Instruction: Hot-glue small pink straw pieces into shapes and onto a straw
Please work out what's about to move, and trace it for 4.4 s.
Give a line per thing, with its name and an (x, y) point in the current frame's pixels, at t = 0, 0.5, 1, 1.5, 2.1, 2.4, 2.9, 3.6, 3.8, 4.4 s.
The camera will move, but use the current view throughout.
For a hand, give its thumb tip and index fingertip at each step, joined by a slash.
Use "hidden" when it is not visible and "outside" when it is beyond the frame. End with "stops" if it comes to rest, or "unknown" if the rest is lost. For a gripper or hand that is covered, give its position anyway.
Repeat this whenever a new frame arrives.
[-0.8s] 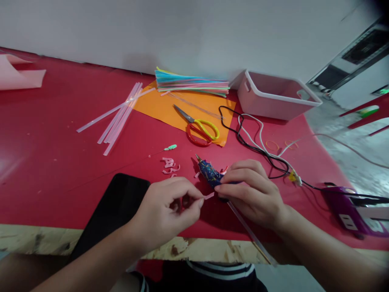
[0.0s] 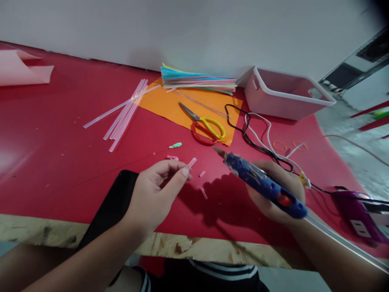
blue hot glue gun: (260, 182) (253, 200) (252, 200) (253, 201) (255, 202) (255, 202) (258, 199) (257, 206) (252, 200) (252, 203)
small pink straw piece: (191, 164) (196, 169) (197, 171) (198, 172) stops
left hand: (186, 168)/(187, 174) (188, 177)/(188, 186) (188, 179)/(189, 185) (188, 181)/(190, 188) (187, 181)/(189, 188) (188, 183)/(190, 189) (189, 184)/(191, 191) (197, 184)/(193, 190) stops
right hand: (246, 185)/(245, 170) (244, 201)/(239, 190) (244, 202)/(239, 189) (246, 201)/(241, 190) (249, 202)/(244, 192) (248, 202)/(244, 191) (250, 198)/(245, 187) (248, 198)/(240, 189) (245, 199)/(240, 188) (244, 198)/(238, 189)

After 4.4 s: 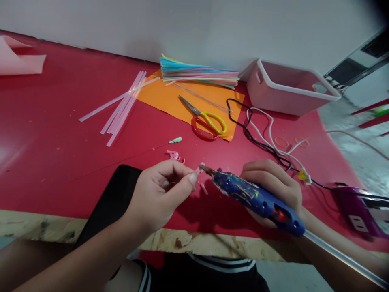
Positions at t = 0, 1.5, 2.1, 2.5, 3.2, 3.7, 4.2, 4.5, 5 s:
blue hot glue gun: (255, 199) (255, 208) (254, 209) (256, 206) (257, 205) (223, 176) stops
small pink straw piece: (199, 170) (206, 173) (206, 174) (205, 174) (204, 175) (212, 179) (224, 196) (225, 204) (225, 203)
left hand: (195, 181)/(192, 187) (198, 187)/(199, 188) (200, 189)/(199, 187) (200, 186)/(199, 185) (199, 184)/(198, 186) (200, 187)/(207, 192) (207, 197)/(219, 202) (201, 202)/(222, 206) (209, 203)/(222, 207)
right hand: (246, 194)/(239, 185) (245, 198)/(235, 190) (245, 198)/(235, 188) (247, 195)/(238, 186) (248, 194)/(239, 185) (245, 180)/(228, 167) (254, 169)/(240, 165) (234, 214)/(230, 204) (234, 202)/(229, 202)

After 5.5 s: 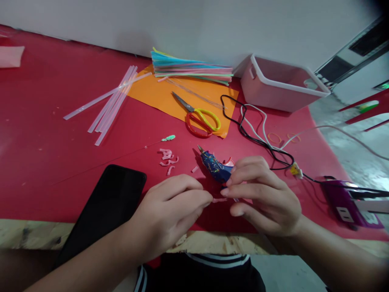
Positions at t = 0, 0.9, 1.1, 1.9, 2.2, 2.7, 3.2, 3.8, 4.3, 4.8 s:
small pink straw piece: (219, 200) (213, 203) (208, 196) (209, 196) (210, 196) (210, 197) (214, 201) (209, 195) (206, 191) (212, 199)
left hand: (201, 200)/(214, 203) (203, 203)/(202, 216) (198, 197)/(197, 209) (199, 200)/(196, 211) (199, 201)/(198, 212) (200, 202)/(199, 213) (204, 210)/(202, 217) (202, 203)/(196, 215) (197, 192)/(196, 201) (196, 199)/(209, 193)
right hand: (230, 209)/(224, 197) (219, 200)/(222, 207) (216, 197)/(218, 204) (218, 192)/(219, 200) (215, 194)/(223, 203) (215, 195)/(217, 196) unknown

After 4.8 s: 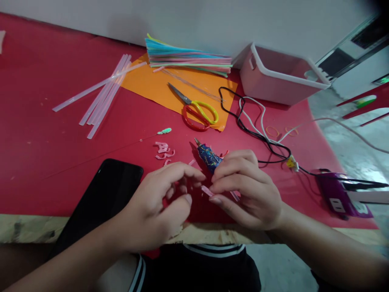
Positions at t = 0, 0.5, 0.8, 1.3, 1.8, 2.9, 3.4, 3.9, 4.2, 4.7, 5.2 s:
small pink straw piece: (207, 191) (208, 196) (208, 210) (210, 212) (212, 217) hidden hidden hidden hidden hidden hidden
small pink straw piece: (191, 162) (191, 162) (191, 162) (191, 162) (191, 162) (188, 155) (193, 182) (198, 183) (197, 181) (187, 165) (186, 163)
left hand: (191, 192)/(204, 186) (210, 196)/(202, 200) (212, 212)/(202, 214) (212, 214)/(197, 214) (213, 218)/(200, 217) (143, 144)/(147, 147) (190, 188)/(190, 189) (189, 192)/(194, 192) (196, 186)/(196, 189) (189, 171)/(189, 174) (186, 168)/(187, 173)
right hand: (212, 197)/(212, 194) (209, 204)/(211, 199) (210, 216)/(210, 214) (214, 214)/(209, 213) (216, 217)/(216, 219) (188, 164)/(194, 166) (204, 187)/(194, 191) (211, 184)/(202, 187) (213, 177)/(208, 177) (206, 176)/(208, 173) (204, 169)/(194, 172)

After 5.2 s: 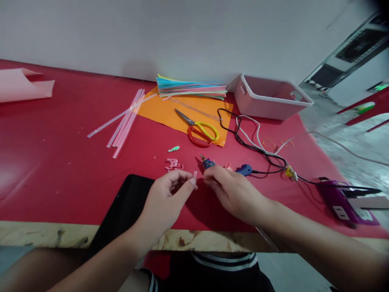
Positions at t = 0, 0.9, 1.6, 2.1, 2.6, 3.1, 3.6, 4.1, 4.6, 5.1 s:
blue hot glue gun: (210, 165) (210, 165) (210, 165) (210, 165) (221, 180) (249, 185) (248, 193) (249, 191) (249, 191) (253, 189)
small pink straw piece: (195, 175) hidden (205, 189) (211, 186) (197, 171) (193, 167) (198, 169) stops
left hand: (195, 180)/(196, 184) (195, 180)/(196, 175) (209, 190)/(202, 187) (209, 187)/(207, 190) (193, 173)/(194, 184) (192, 172)/(191, 177) (195, 176)/(196, 184) stops
right hand: (210, 180)/(202, 183) (261, 54)/(259, 43) (204, 182)/(201, 184) (214, 186)/(210, 190) (246, 181)/(223, 167) (239, 183)/(235, 174) (238, 193)/(234, 184) (240, 190)/(237, 185) (241, 190)/(239, 185) (241, 187)/(236, 180)

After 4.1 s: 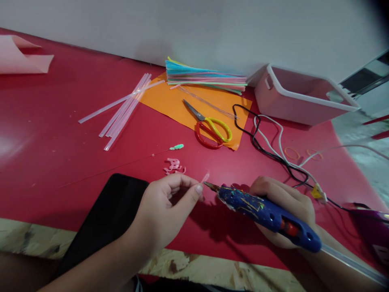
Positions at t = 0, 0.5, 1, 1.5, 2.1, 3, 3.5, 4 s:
blue hot glue gun: (266, 214) (267, 214) (273, 214) (270, 217) (266, 212) (258, 217) (262, 217) (259, 220)
right hand: (254, 210)/(252, 205) (256, 211)/(254, 204) (257, 207)/(252, 199) (252, 208)/(248, 199) (249, 207)/(247, 197) (246, 208)/(242, 200) (248, 206)/(244, 198) (247, 208)/(242, 202)

